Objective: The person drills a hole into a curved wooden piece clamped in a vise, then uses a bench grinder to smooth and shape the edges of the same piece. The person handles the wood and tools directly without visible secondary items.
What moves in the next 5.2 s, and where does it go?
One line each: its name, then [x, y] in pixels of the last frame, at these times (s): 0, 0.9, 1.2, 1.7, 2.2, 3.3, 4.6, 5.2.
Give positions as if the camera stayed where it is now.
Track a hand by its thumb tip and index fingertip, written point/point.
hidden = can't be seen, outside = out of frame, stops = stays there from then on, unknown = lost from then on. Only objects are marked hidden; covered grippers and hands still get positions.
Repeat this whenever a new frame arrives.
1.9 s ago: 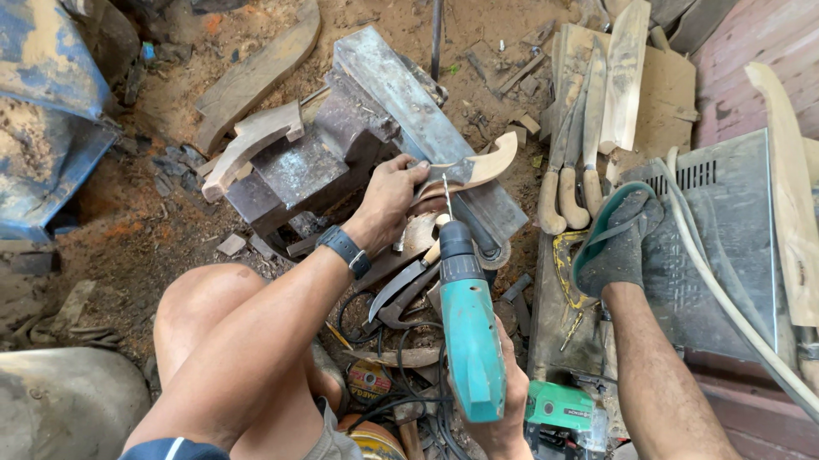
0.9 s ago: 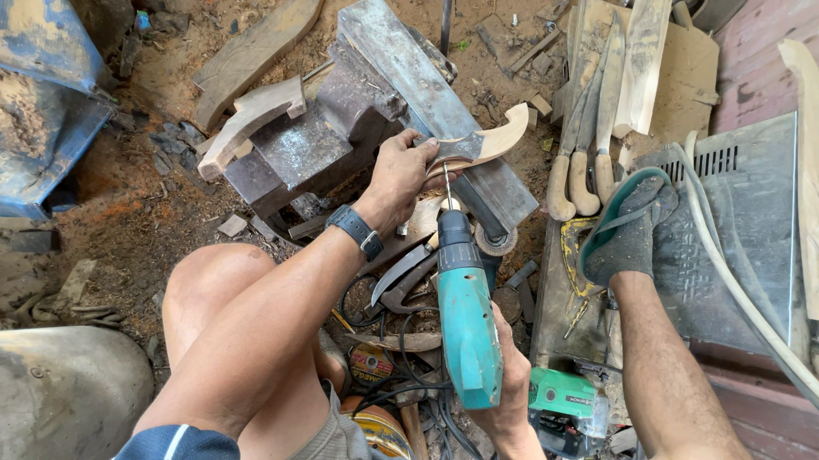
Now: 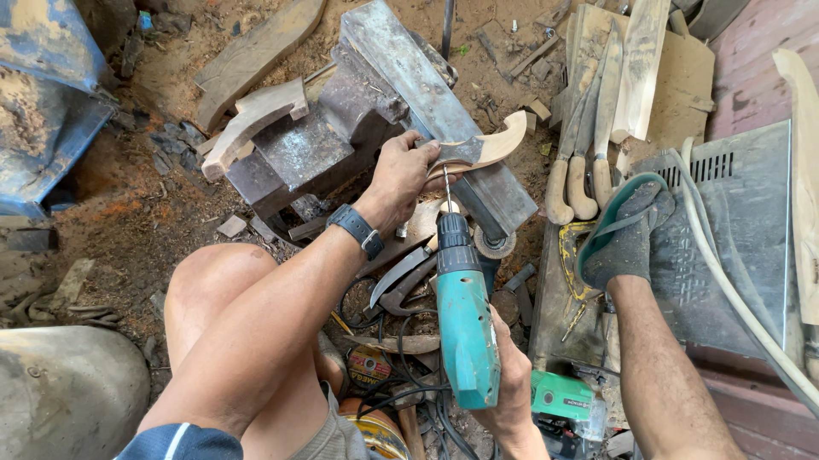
teal electric drill: [465, 316] [466, 314] [464, 314] [464, 315] [462, 314] [461, 309] [467, 322] [522, 307]
curved wooden piece with dark patch: [466, 153] [465, 152] [465, 152] [464, 152] [465, 150] [467, 151] [464, 144] [429, 114]
right hand: [457, 349]/[486, 300] [462, 351]/[485, 297] [461, 351]/[483, 298] [460, 351]/[480, 299] [455, 352]/[479, 296] [455, 344]/[479, 290] [468, 361]/[490, 314] [500, 342]/[516, 322]

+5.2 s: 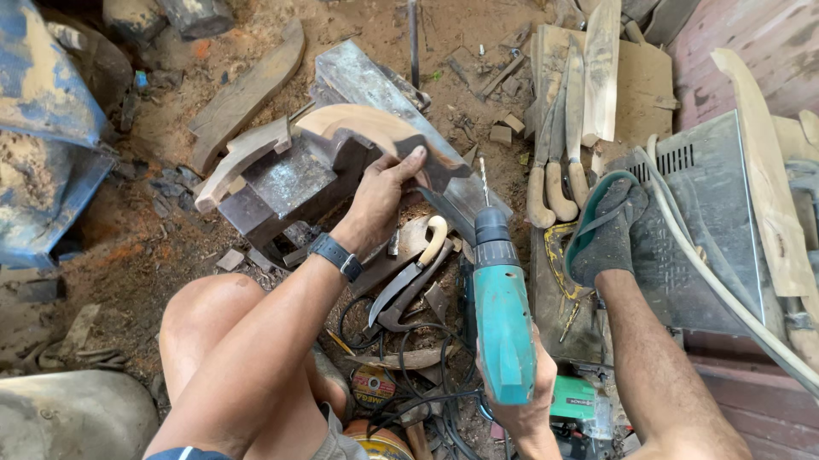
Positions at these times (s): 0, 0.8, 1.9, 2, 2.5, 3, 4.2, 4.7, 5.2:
teal electric drill: [502, 309] [477, 280] [471, 328] [472, 330] [467, 328] [469, 327] [470, 338] [468, 338] [463, 325]
curved wooden piece with dark patch: [399, 138] [429, 161] [424, 179] [425, 178] [428, 170] [425, 166] [462, 143] [457, 142] [430, 172]
left hand: [418, 157]/[420, 162] [433, 165]/[419, 125] [428, 201]/[426, 173] [427, 201]/[425, 174] [432, 189]/[418, 157] [430, 170]/[411, 164] [457, 173]/[451, 127] [442, 163]/[441, 129] [410, 198]/[412, 165]
right hand: [485, 344]/[498, 324] [474, 319]/[489, 277] [499, 348]/[492, 318] [502, 348]/[490, 319] [503, 344]/[485, 318] [502, 340]/[483, 317] [622, 196]/[596, 192] [496, 320]/[528, 282] [454, 367]/[484, 317]

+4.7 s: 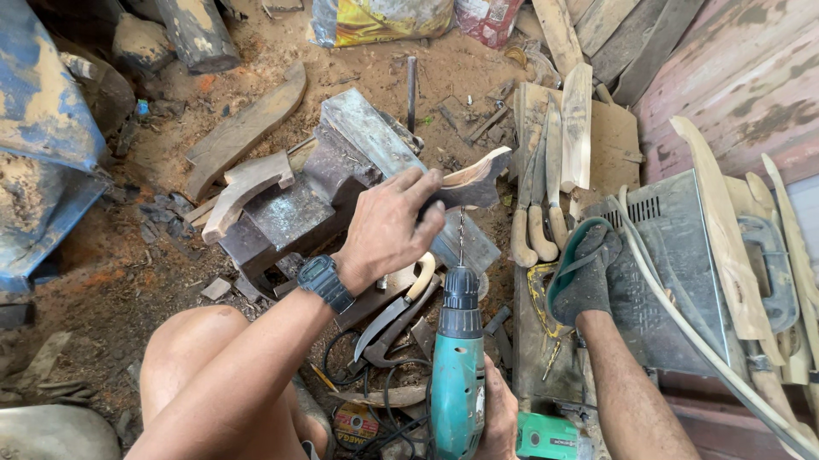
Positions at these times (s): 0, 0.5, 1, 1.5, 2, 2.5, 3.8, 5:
teal electric drill: [458, 373] [453, 360] [452, 359] [452, 359] [452, 356] [445, 355] [451, 357] [442, 351]
curved wooden piece with dark patch: [450, 189] [423, 214] stops
left hand: [437, 207]/[436, 178] [404, 237]/[406, 207] [399, 231]/[404, 212] [398, 228]/[403, 213] [398, 229]/[405, 212] [397, 229]/[402, 211] [418, 231]/[404, 213] [417, 232]/[406, 216]
right hand: [485, 355]/[514, 318] [444, 403]/[474, 352] [446, 396]/[463, 346] [447, 394]/[463, 346] [448, 394]/[462, 347] [433, 395]/[456, 342] [454, 392]/[470, 346] [435, 392]/[458, 337]

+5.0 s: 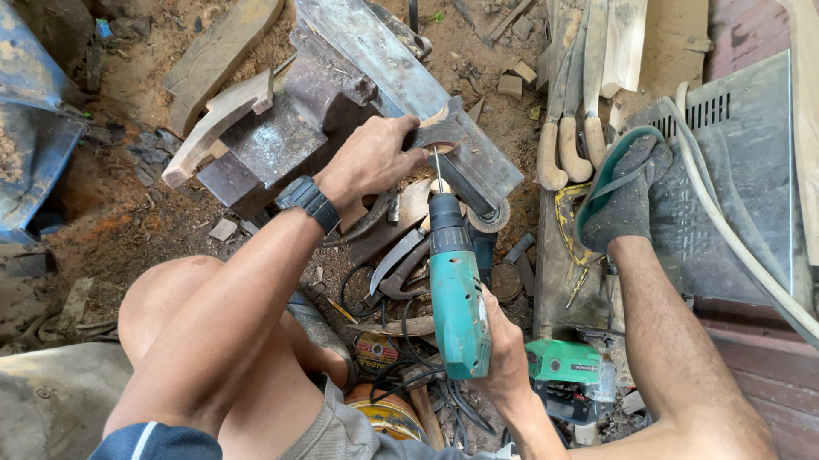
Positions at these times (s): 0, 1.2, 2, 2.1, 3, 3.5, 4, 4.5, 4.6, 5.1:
teal electric drill: [457, 291] [452, 290] [447, 282] [447, 280] [445, 278] [450, 292] [480, 283] [466, 283] [466, 283] [470, 277]
curved wooden piece with dark patch: [427, 135] [427, 141] [426, 141] [426, 142] [430, 142] [430, 138] [421, 81] [421, 90] [429, 95] [417, 105]
left hand: [425, 155]/[413, 135] [396, 167]/[406, 130] [395, 172]/[406, 129] [396, 170]/[406, 129] [405, 165]/[414, 133] [416, 161]/[414, 132] [418, 121]/[395, 74] [428, 124]/[404, 94] [428, 126]/[408, 105] [431, 121]/[442, 82]
right hand: [449, 333]/[475, 276] [444, 337]/[474, 277] [453, 322]/[476, 270] [456, 317]/[476, 266] [461, 316]/[479, 262] [478, 323]/[489, 276] [481, 325]/[520, 274] [473, 321]/[505, 271] stops

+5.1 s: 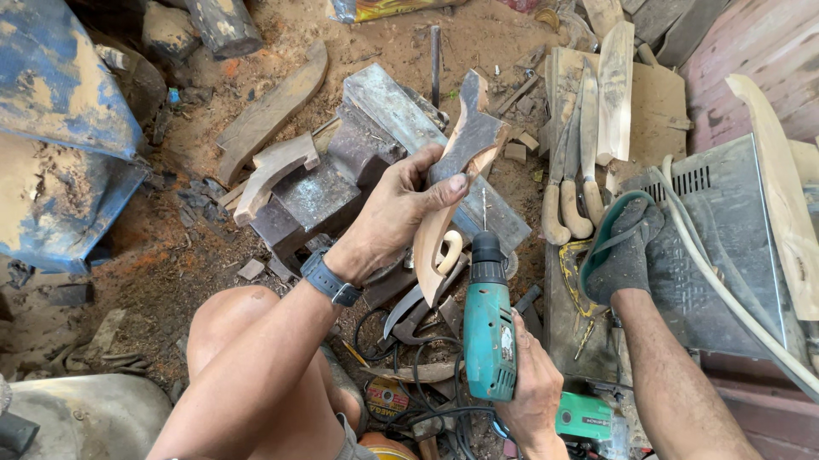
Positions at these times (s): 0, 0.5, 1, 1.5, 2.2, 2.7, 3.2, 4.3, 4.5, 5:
teal electric drill: [490, 319] [487, 320] [489, 319] [540, 345] [554, 325] [547, 313] [546, 309] [565, 310] [547, 311] [492, 333]
curved wooden piece with dark patch: [452, 172] [450, 179] [443, 191] [433, 186] [441, 178] [449, 176] [457, 182] [374, 125] [403, 138] [399, 159]
left hand: [465, 184]/[470, 155] [450, 175]/[464, 164] [439, 172]/[452, 164] [432, 161]/[444, 161] [445, 163]/[456, 160] [457, 165]/[464, 164] [467, 174]/[471, 171] [365, 80]/[373, 81] [387, 126]/[400, 111] [390, 144]/[404, 138]
right hand: [491, 361]/[522, 312] [487, 359]/[519, 311] [489, 361]/[517, 314] [503, 379]/[511, 353] [523, 373]/[511, 326] [530, 359]/[510, 326] [529, 355]/[509, 322] [544, 355]/[527, 315] [525, 350]/[514, 310] [470, 377]/[480, 353]

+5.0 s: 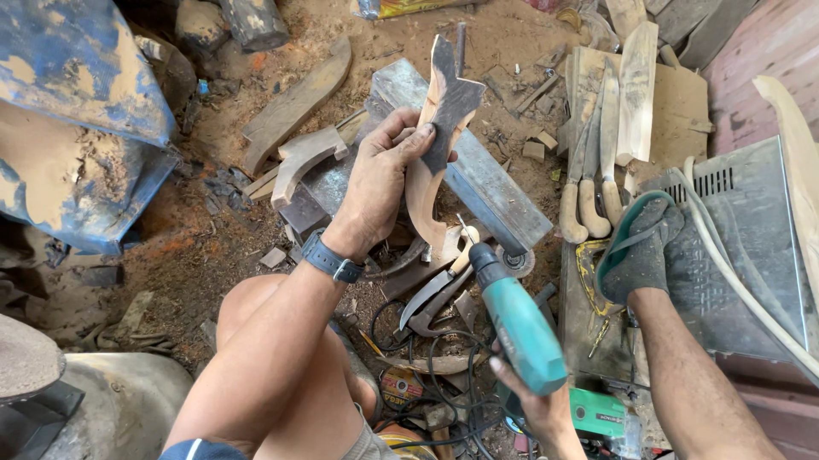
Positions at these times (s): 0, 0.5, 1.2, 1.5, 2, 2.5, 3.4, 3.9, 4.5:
teal electric drill: [514, 319] [448, 363] [523, 338] [539, 331] [542, 320] [525, 315] stops
curved wooden piece with dark patch: [435, 143] [433, 165] [459, 228] [478, 242] [508, 267] [494, 256] [445, 283] [416, 290] [445, 319]
left hand: [427, 128]/[440, 123] [423, 151]/[433, 153] [460, 213]/[468, 206] [479, 227]/[487, 217] [507, 258]/[510, 253] [486, 246]/[496, 232] [441, 301]/[448, 254] [418, 318]/[414, 253] [434, 358]/[440, 286]
right hand: [492, 362]/[503, 339] [495, 410]/[474, 351] [542, 386]/[547, 344] [552, 375]/[560, 339] [560, 342]/[563, 318] [530, 305]/[537, 288] [437, 353]/[442, 328] [471, 307]/[458, 279] [484, 305]/[483, 247]

